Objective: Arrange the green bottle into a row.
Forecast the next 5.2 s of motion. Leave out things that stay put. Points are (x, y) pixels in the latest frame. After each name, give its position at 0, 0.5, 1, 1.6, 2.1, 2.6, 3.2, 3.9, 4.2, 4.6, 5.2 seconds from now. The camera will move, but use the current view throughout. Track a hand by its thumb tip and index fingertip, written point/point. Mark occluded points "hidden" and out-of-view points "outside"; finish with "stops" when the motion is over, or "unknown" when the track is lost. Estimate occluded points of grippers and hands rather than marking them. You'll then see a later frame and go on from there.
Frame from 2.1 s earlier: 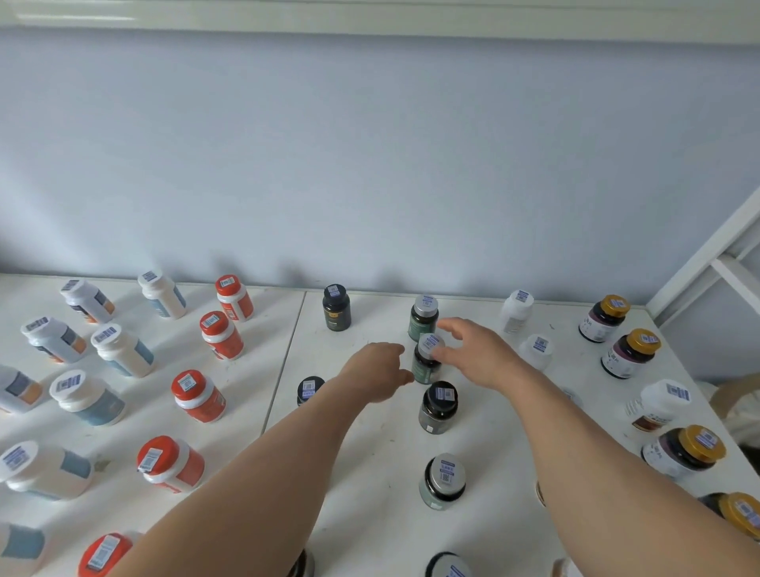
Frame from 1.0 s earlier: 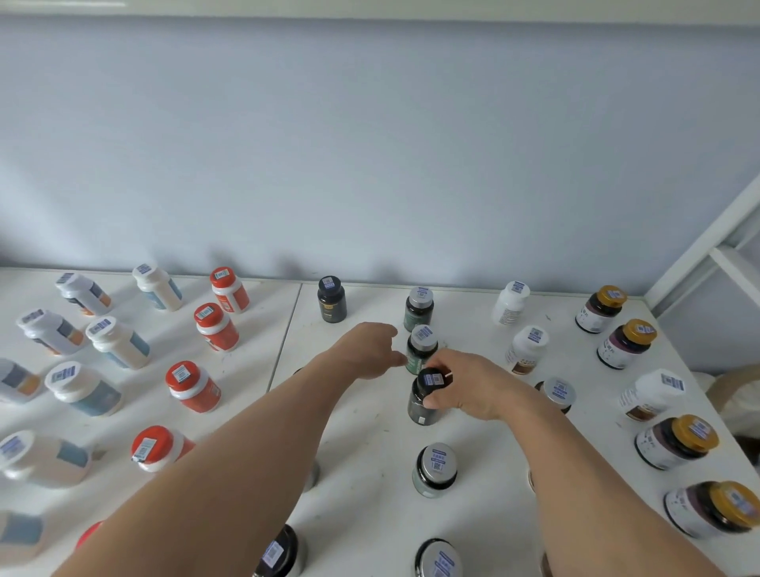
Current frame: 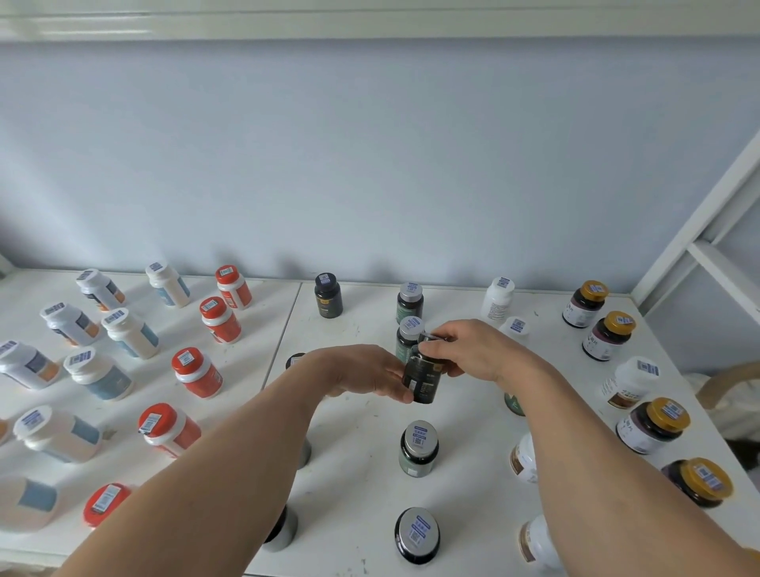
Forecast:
black bottle with black cap: (424, 371) (381, 340) (340, 326) (320, 330) (318, 326) stops
green bottle with silver cap: (410, 301) (410, 301) (410, 301) (410, 301) (410, 301) (410, 301) (410, 301) (410, 301) (410, 301) (408, 293) (415, 286)
left hand: (413, 402)/(421, 387) (353, 334)/(353, 324) (309, 320)/(313, 311) (294, 313)/(300, 304) (337, 297)/(342, 290) (408, 362)/(402, 343) (411, 359)/(416, 351) (394, 345)/(388, 318) (395, 326)/(388, 307) (402, 310)/(394, 294) (413, 309)/(417, 306)
right hand: (418, 344)/(423, 348) (371, 338)/(374, 322) (326, 325)/(330, 304) (307, 328)/(313, 306) (380, 312)/(389, 296) (407, 331)/(415, 322) (407, 306)/(427, 312) (405, 338)/(418, 323) (411, 298)/(427, 281) (406, 285)/(409, 275) (407, 261)/(415, 272)

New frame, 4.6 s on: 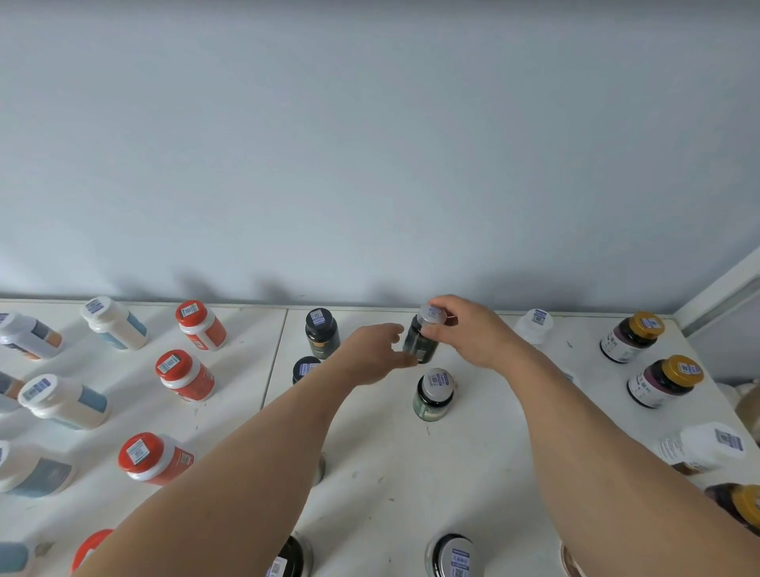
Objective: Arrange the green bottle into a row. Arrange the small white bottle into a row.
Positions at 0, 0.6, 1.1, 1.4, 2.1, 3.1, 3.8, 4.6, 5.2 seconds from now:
left hand: (416, 356)/(404, 328) (434, 364)/(435, 349) (423, 353)/(424, 338) (407, 350)/(402, 325) (412, 329)/(406, 318) outside outside outside outside
right hand: (423, 327)/(424, 310) (425, 299)/(433, 309) (425, 301)/(430, 302) (421, 327)/(425, 304) (432, 331)/(432, 328) outside outside outside outside

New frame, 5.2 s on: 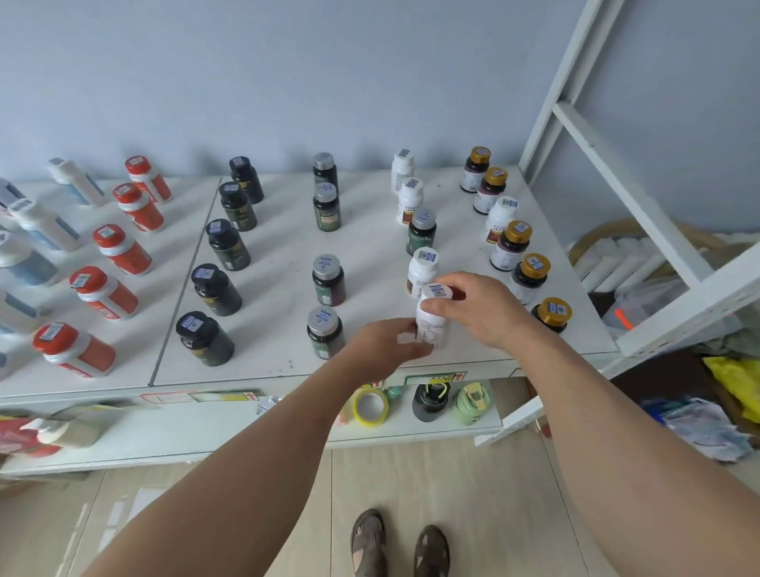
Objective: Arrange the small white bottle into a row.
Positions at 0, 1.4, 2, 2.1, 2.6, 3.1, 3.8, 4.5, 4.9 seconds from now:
left hand: (431, 345)/(429, 331) (410, 327)/(403, 293) (418, 292)/(407, 268) (421, 286)/(412, 275) (425, 273)/(427, 268) (424, 276)/(426, 274) (411, 275)/(407, 255) (419, 239)/(412, 233) (420, 230)/(425, 224)
right hand: (423, 300)/(429, 294) (425, 317)/(430, 290) (421, 266)/(423, 247) (421, 257)/(425, 243) (422, 227)/(425, 229) (421, 229)/(425, 236) (423, 269)/(424, 241) (417, 214)/(420, 200) (416, 189)/(420, 193)

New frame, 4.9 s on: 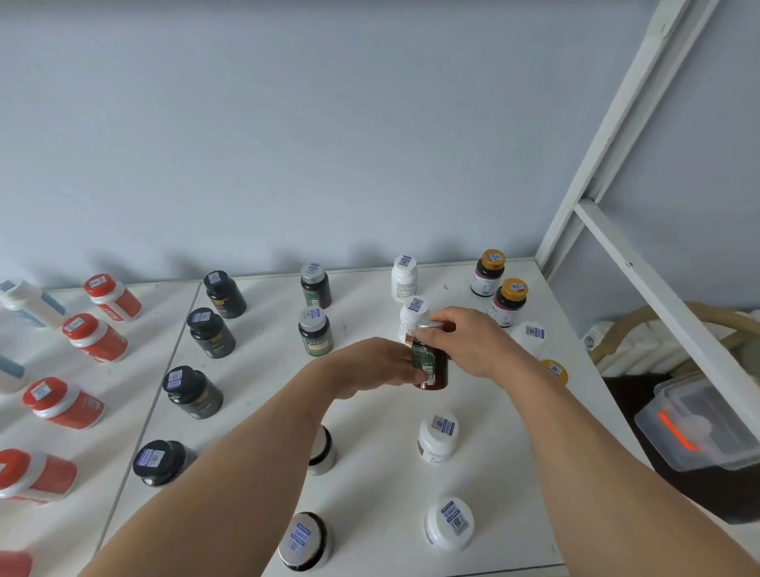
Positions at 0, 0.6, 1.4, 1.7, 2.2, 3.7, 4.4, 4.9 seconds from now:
green bottle with silver cap: (430, 357) (426, 362) (426, 368) (418, 367) (378, 370) (320, 389) stops
left hand: (426, 378)/(432, 368) (423, 384)/(427, 372) (408, 374)/(406, 344) (401, 370)/(401, 342) (358, 353)/(359, 334) (375, 318)/(373, 302) (415, 328)/(415, 324) (412, 324)/(415, 319)
right hand: (419, 327)/(425, 324) (414, 330)/(421, 332) (424, 372)/(424, 339) (416, 370)/(417, 339) (375, 375)/(375, 347) (406, 305)/(414, 279) (414, 296)/(416, 285) (409, 286)/(414, 289)

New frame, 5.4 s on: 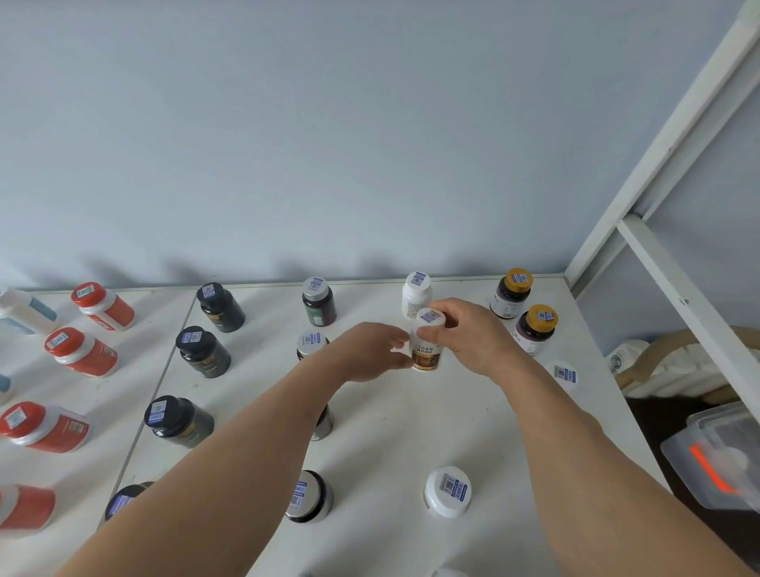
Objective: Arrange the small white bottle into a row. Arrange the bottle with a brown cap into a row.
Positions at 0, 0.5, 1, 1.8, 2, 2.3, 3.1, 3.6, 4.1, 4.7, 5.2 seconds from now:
small white bottle: (416, 294) (416, 294) (417, 294) (414, 277) (416, 280) (413, 285) (412, 295) stops
left hand: (412, 358)/(409, 337) (402, 341)/(401, 318) (398, 318)/(386, 309) (407, 298)/(413, 290) (408, 301)/(414, 293) (401, 302)/(400, 293) (400, 299)/(392, 292) (492, 385)/(475, 365) outside/(607, 548) outside outside
right hand: (420, 328)/(423, 311) (415, 333)/(430, 301) (415, 294)/(408, 269) (396, 257)/(415, 252) (400, 258)/(418, 255) (398, 273)/(416, 264) (415, 292)/(433, 279) (511, 385)/(506, 360) outside/(685, 545) outside outside

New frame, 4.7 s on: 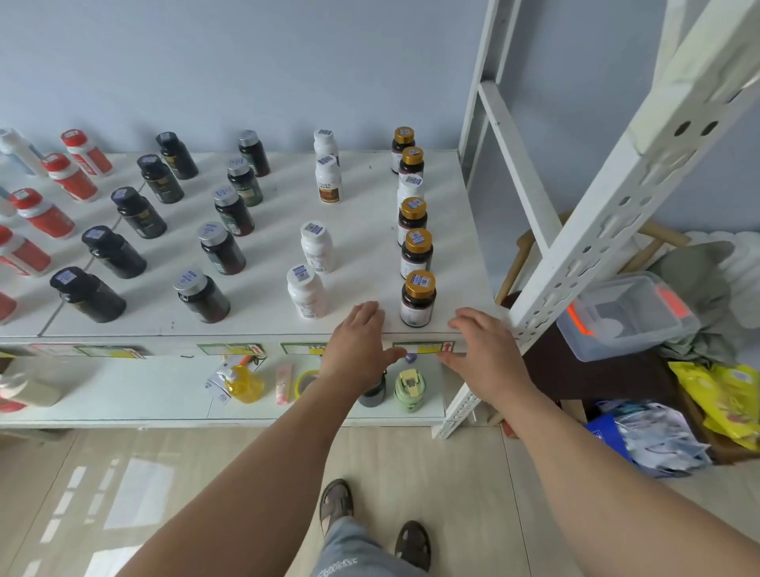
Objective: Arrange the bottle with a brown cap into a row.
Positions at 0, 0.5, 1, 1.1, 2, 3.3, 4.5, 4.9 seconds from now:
left hand: (405, 344)/(381, 304) (400, 337)/(382, 309) (412, 317)/(407, 296) (413, 317)/(410, 299) (403, 311)/(399, 287) (408, 248)/(410, 245) (398, 254)/(400, 236) (391, 232)/(390, 214)
right hand: (437, 350)/(449, 320) (443, 335)/(452, 310) (409, 288)/(415, 267) (407, 283)/(418, 265) (410, 281)/(418, 264) (409, 215)/(421, 205) (408, 240)/(413, 222) (418, 203)/(429, 191)

